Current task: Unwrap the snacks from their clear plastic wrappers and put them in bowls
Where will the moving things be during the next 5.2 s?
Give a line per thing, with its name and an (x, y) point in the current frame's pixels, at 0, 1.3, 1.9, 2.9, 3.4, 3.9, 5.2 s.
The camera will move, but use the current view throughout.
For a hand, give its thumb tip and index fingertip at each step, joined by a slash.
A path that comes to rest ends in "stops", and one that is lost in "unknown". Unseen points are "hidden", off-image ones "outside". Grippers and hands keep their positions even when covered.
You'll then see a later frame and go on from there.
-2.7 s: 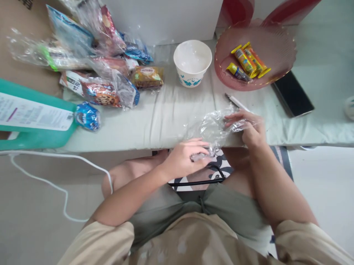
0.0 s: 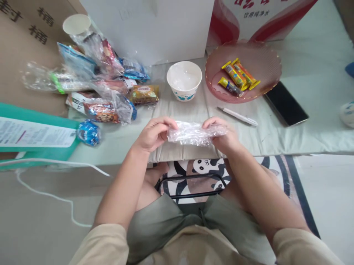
white paper bowl with blue print: (184, 80) (180, 81) (307, 16) (319, 15) stops
white paper bowl with blue print: (78, 28) (78, 28) (78, 28) (78, 28) (60, 32) outside (189, 84)
white utility knife: (238, 116) (238, 116) (238, 116) (238, 116) hidden hidden (231, 113)
yellow snack packet: (144, 93) (144, 93) (144, 93) (144, 93) (144, 93) (144, 93) (172, 98)
clear plastic wrap: (145, 94) (145, 94) (145, 94) (145, 94) (145, 94) (145, 94) (169, 111)
left hand: (173, 125)/(175, 127) (155, 118)/(154, 118) (207, 88)/(203, 88) (198, 62)/(195, 67) (37, 106)/(40, 86) (63, 101)/(65, 85) (157, 100)/(155, 96)
right hand: (207, 125)/(203, 128) (167, 83)/(178, 83) (306, 39)/(300, 38) (242, 68)/(235, 63) (49, 43)/(45, 47) outside/(26, 10) (235, 119)/(236, 113)

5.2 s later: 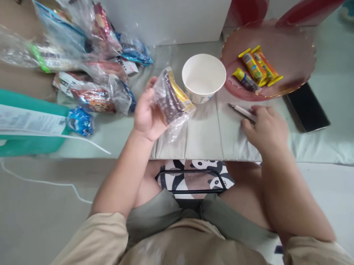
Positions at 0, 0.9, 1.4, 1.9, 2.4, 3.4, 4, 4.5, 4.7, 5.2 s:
white utility knife: (243, 113) (217, 126) (208, 124) (227, 111) (257, 116) stops
yellow snack packet: (178, 90) (194, 115) (185, 99) (162, 105) (186, 125) (205, 134) (196, 134) (243, 84) (276, 49) (251, 61)
dark brown snack packet: (170, 103) (197, 121) (191, 111) (171, 113) (197, 122) (192, 118) (209, 146) (259, 100) (289, 72) (275, 62)
clear plastic wrap: (174, 105) (197, 120) (191, 106) (170, 108) (174, 116) (196, 144) (182, 131) (183, 125) (186, 128) (186, 134)
left hand: (161, 90)/(159, 85) (201, 132)/(199, 112) (189, 122)/(188, 119) (165, 110)/(153, 96) (159, 111)/(159, 113) (191, 128)/(186, 129) (173, 103)/(171, 113) (151, 96)/(143, 105) (153, 100)/(148, 106) (166, 115)/(165, 108)
right hand: (246, 120)/(248, 113) (201, 126)/(208, 126) (199, 128)/(198, 144) (232, 118)/(228, 110) (213, 128)/(207, 124) (221, 132)/(222, 135) (204, 138)/(192, 130) unknown

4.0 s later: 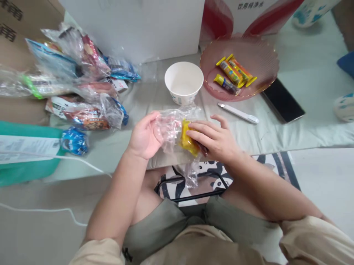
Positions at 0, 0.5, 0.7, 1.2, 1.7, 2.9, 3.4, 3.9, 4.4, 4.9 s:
yellow snack packet: (190, 137) (223, 87) (244, 55) (227, 66) stops
dark brown snack packet: (202, 147) (239, 99) (259, 73) (245, 66) (246, 69) stops
clear plastic wrap: (174, 136) (176, 130) (179, 132) (179, 139) (168, 117) (187, 127) (185, 132) (182, 131) (187, 121) (185, 133)
left hand: (161, 111)/(161, 121) (140, 108)/(134, 117) (143, 112)/(139, 117) (158, 124)/(156, 117) (150, 106)/(147, 112) (161, 112)/(146, 117) (146, 109)/(143, 123) (144, 109)/(136, 114) (156, 135)/(156, 124) (141, 131)/(138, 131)

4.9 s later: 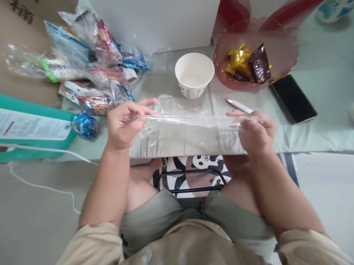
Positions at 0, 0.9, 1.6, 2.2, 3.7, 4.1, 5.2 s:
clear plastic wrap: (191, 123) (195, 121) (206, 121) (187, 130) (193, 130) (200, 122) hidden
left hand: (149, 118)/(145, 118) (168, 115)/(160, 114) (194, 127)/(177, 131) (177, 130)/(180, 118) (180, 123)/(180, 131) (203, 131)/(199, 118) (134, 113)/(123, 96)
right hand: (247, 119)/(244, 126) (222, 119)/(230, 116) (192, 142)/(195, 141) (208, 133)/(208, 110) (213, 118)/(207, 128) (204, 127)/(203, 129) (180, 63)/(190, 73)

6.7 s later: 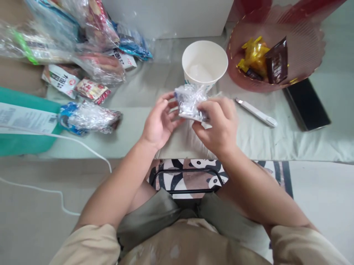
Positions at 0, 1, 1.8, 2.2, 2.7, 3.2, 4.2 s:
white utility knife: (257, 113) (223, 110) (222, 101) (236, 101) (203, 119) (230, 130) (260, 104)
blue and white snack packets: (191, 103) (176, 111) (183, 108) (184, 107) (181, 108) (185, 110) (187, 114)
clear plastic wrap: (192, 100) (175, 111) (183, 108) (184, 107) (181, 108) (185, 110) (175, 112)
left hand: (177, 100)/(176, 94) (184, 118)/(179, 99) (186, 118)/(176, 100) (190, 121)/(185, 113) (188, 121)/(184, 117) (183, 117)/(183, 115) (166, 107)/(154, 89)
right hand: (193, 120)/(191, 111) (221, 112)/(220, 110) (226, 103)/(213, 100) (240, 99)/(229, 101) (193, 122)/(195, 115) (227, 130)/(222, 128) (214, 118)/(207, 102)

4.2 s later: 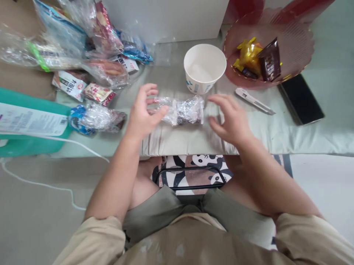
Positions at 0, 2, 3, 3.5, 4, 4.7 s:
blue and white snack packets: (187, 112) (191, 110) (185, 112) (190, 115) (191, 124) (291, 107)
clear plastic wrap: (176, 110) (196, 108) (185, 132) (179, 134) (176, 124) (192, 121)
left hand: (168, 106)/(156, 90) (178, 113)/(175, 106) (177, 124)/(176, 109) (171, 106)/(170, 114) (156, 100)/(153, 102) (156, 100)/(156, 101)

